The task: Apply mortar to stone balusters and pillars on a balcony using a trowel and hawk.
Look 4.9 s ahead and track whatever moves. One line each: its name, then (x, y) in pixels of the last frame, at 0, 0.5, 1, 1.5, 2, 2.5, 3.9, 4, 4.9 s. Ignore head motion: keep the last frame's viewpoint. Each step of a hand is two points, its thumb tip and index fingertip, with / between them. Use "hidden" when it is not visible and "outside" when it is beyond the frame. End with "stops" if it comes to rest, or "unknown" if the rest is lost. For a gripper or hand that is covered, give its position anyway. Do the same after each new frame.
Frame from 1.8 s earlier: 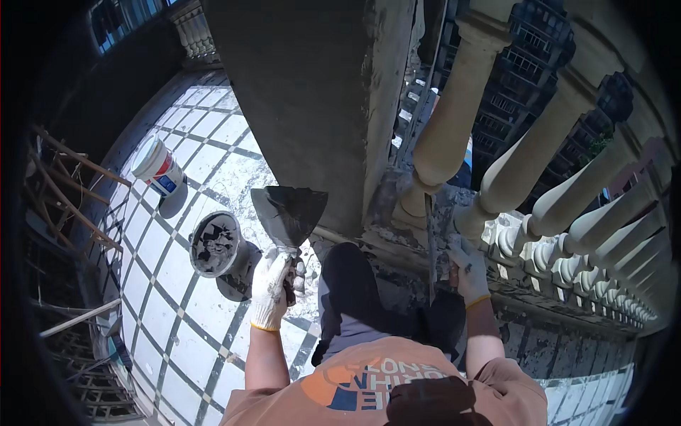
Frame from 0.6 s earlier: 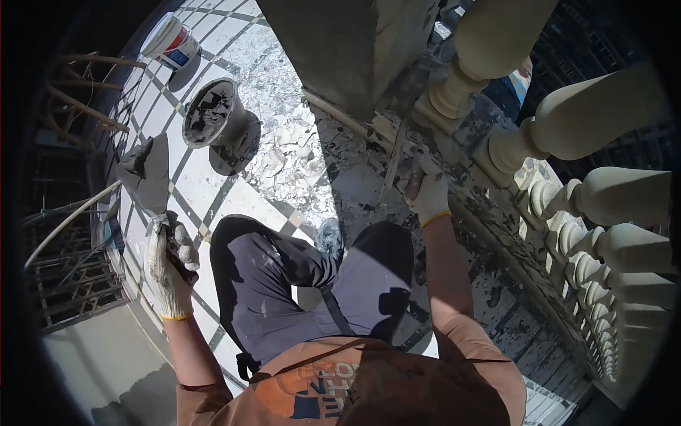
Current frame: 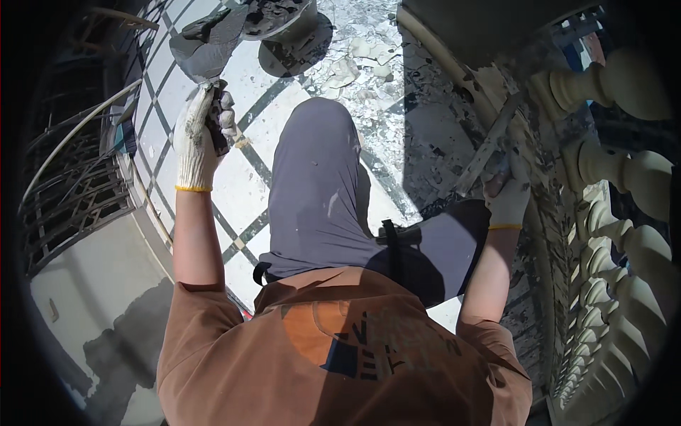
triangular scraper trowel: (208, 51) (274, 8) (286, 8) (270, 28) (270, 28) (268, 26) (273, 28) stops
rectangular steel plastering trowel: (490, 146) (430, 94) (383, 67) (361, 68) (372, 82) (456, 135) (419, 119) (409, 121) (421, 111)
left hand: (204, 89)/(220, 84) (261, 30)/(269, 34) (277, 34)/(287, 35) (266, 48)/(277, 48) (265, 46)/(276, 51) (252, 52)/(259, 54) (261, 52)/(268, 56) (258, 54)/(266, 57) (263, 51)/(271, 54)
right hand: (513, 157)/(508, 145) (443, 131)/(453, 112) (390, 112)/(396, 84) (381, 104)/(378, 79) (385, 113)/(390, 94) (463, 144)/(469, 140) (412, 140)/(415, 144) (412, 136)/(417, 141) (417, 133)/(420, 135)

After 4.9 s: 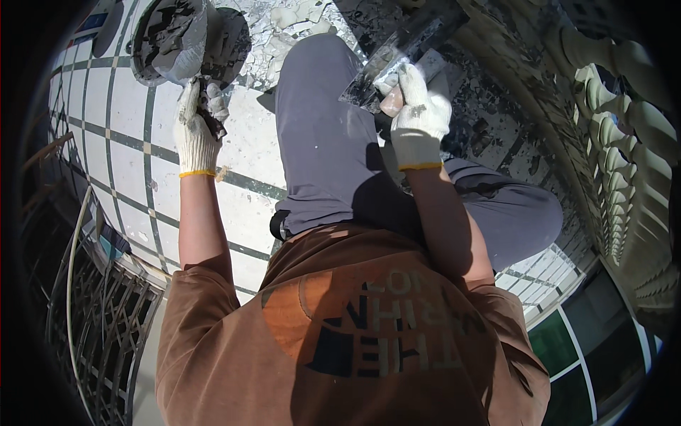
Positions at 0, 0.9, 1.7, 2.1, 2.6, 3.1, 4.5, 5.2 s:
triangular scraper trowel: (185, 53) (189, 50) (167, 59) (166, 61) (167, 74) (188, 83) (200, 86) (207, 84)
rectangular steel plastering trowel: (402, 58) (417, 64) (479, 101) (482, 111) (475, 111) (476, 112) (466, 111) (454, 110)
gray mortar bucket: (166, 38) (166, 38) (166, 38) (166, 38) (172, 37) (184, 47) (198, 66) (198, 66)
left hand: (190, 85)/(201, 81) (196, 79)/(206, 78) (177, 57)/(180, 54) (184, 62)/(186, 60) (191, 74)/(195, 73) (215, 86)/(219, 87) (200, 77)/(196, 75) (222, 64)/(217, 68)
right hand: (411, 84)/(411, 83) (417, 102)/(416, 99) (489, 128)/(481, 137) (496, 134)/(485, 141) (492, 137)/(481, 139) (491, 134)/(482, 133) (487, 129)/(479, 130) (473, 129)/(469, 127)

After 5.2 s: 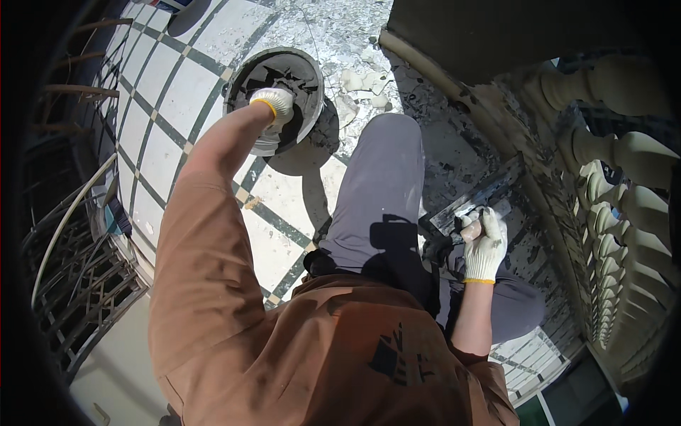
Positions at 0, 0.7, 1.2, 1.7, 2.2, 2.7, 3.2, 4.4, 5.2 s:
triangular scraper trowel: (272, 117) (267, 99) (285, 4) (473, 106) (478, 90) (408, 113) (391, 150) (394, 137) (406, 140)
rectangular steel plastering trowel: (477, 197) (480, 163) (420, 114) (461, 138) (489, 164) (533, 114) (497, 67) hidden hidden
left hand: (292, 104)/(284, 106) (248, 103)/(252, 112) (270, 62)/(286, 33) (385, 87)/(453, 74) (451, 114)/(453, 114) (393, 151)/(393, 152) (379, 183)/(382, 185) (378, 176)/(387, 180) (391, 175)/(396, 181)
right hand: (489, 215)/(486, 213) (488, 193)/(487, 191) (447, 114)/(419, 90) (469, 135)/(456, 103) (488, 172)/(481, 150) (536, 119)/(531, 107) (504, 82)/(504, 77) unknown

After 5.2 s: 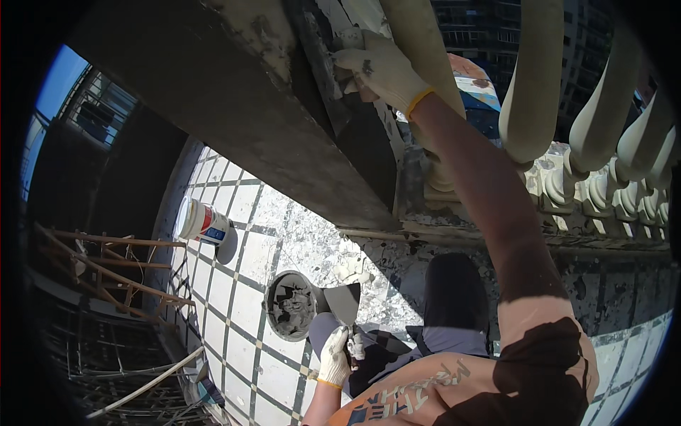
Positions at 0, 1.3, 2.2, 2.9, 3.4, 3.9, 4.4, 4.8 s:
triangular scraper trowel: (344, 306) (347, 318) (356, 315) (356, 310) (349, 315) (344, 297) (344, 282) (340, 282)
rectangular steel plastering trowel: (325, 66) (398, 201) (389, 204) (397, 202) (392, 179) (341, 94) (247, 2) outside
left hand: (343, 329)/(350, 331) (346, 341)/(354, 341) (352, 337)/(361, 337) (352, 333)/(361, 333) (346, 338)/(356, 337) (342, 322)/(351, 322) (343, 310)/(353, 311) (342, 313)/(348, 313)
right hand: (342, 66)/(339, 66) (409, 196)/(406, 196) (404, 208)/(401, 202) (411, 198)/(409, 197) (407, 174)/(406, 178) (365, 80)/(368, 91) outside outside

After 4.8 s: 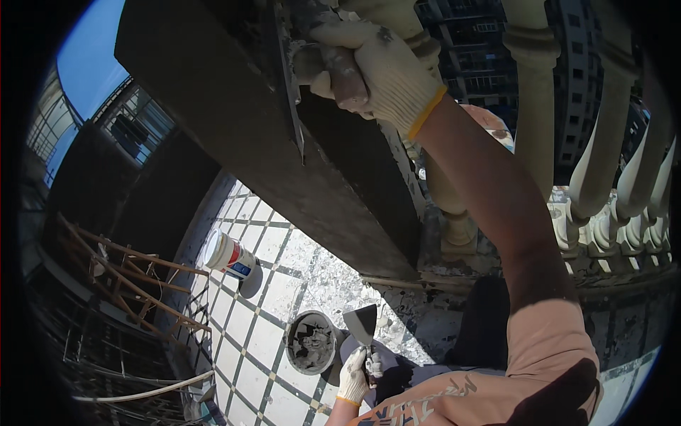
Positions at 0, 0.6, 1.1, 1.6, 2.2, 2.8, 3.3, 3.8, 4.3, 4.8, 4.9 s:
triangular scraper trowel: (362, 325) (362, 332) (362, 328) (362, 322) (364, 324) (362, 315) (331, 287) (329, 282) (319, 262) (332, 294) (333, 297)
rectangular steel plastering trowel: (291, 75) (282, 95) (256, 31) (253, 46) (259, 62) (306, 150) (401, 179) (398, 292) (413, 276) (403, 290) (409, 289)
left hand: (361, 351)/(366, 352) (361, 356)/(367, 357) (361, 352)/(367, 353) (362, 345)/(367, 348) (363, 348)/(368, 350) (360, 339)/(366, 342) (325, 319)/(337, 322) (326, 317)/(339, 317) (318, 297)/(326, 294) (339, 322)/(344, 320) (337, 327)/(341, 325)
right hand: (324, 30)/(331, 46) (300, 72)/(295, 62) outside/(273, 3) (282, 17)/(273, 19) (329, 51)/(309, 45) (357, 131)/(341, 124) (415, 191)/(398, 181) (416, 285)/(397, 276) (435, 274)/(427, 272) (426, 288)/(423, 286) (428, 291)/(427, 291)

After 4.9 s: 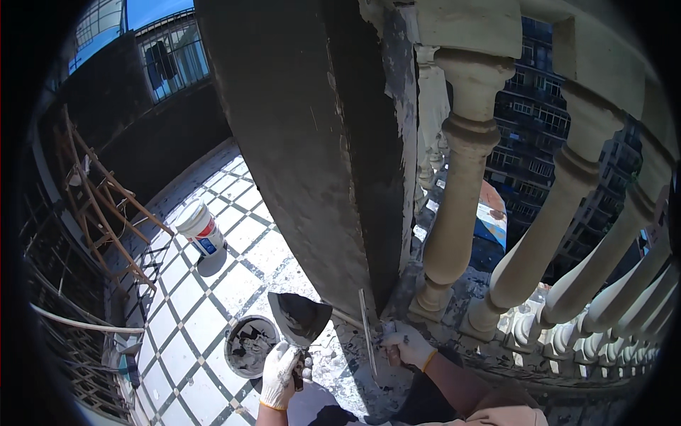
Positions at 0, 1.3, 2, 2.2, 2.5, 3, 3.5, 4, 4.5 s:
triangular scraper trowel: (299, 321) (273, 287) (239, 281) (232, 300) (246, 319) (261, 313) (269, 314) (271, 325) (273, 335)
rectangular steel plastering trowel: (369, 335) (324, 292) (356, 269) (327, 151) (308, 35) (306, 17) (321, 71) (365, 141) (323, 14)
left hand: (293, 350)/(297, 349) (273, 325)/(276, 322) (233, 321)/(239, 317) (229, 334)/(233, 335) (241, 350)/(245, 351) (256, 344)/(260, 342) (265, 344)/(269, 344) (265, 354)/(271, 352) (271, 364)/(276, 360)
right hand: (386, 343)/(385, 342) (338, 353)/(333, 332) (378, 278)/(353, 270) (417, 106)/(396, 108) (406, 13)/(413, 29) (378, 2)/(386, 8) (391, 40)/(393, 64) (429, 119)/(428, 145) outside/(410, 19)

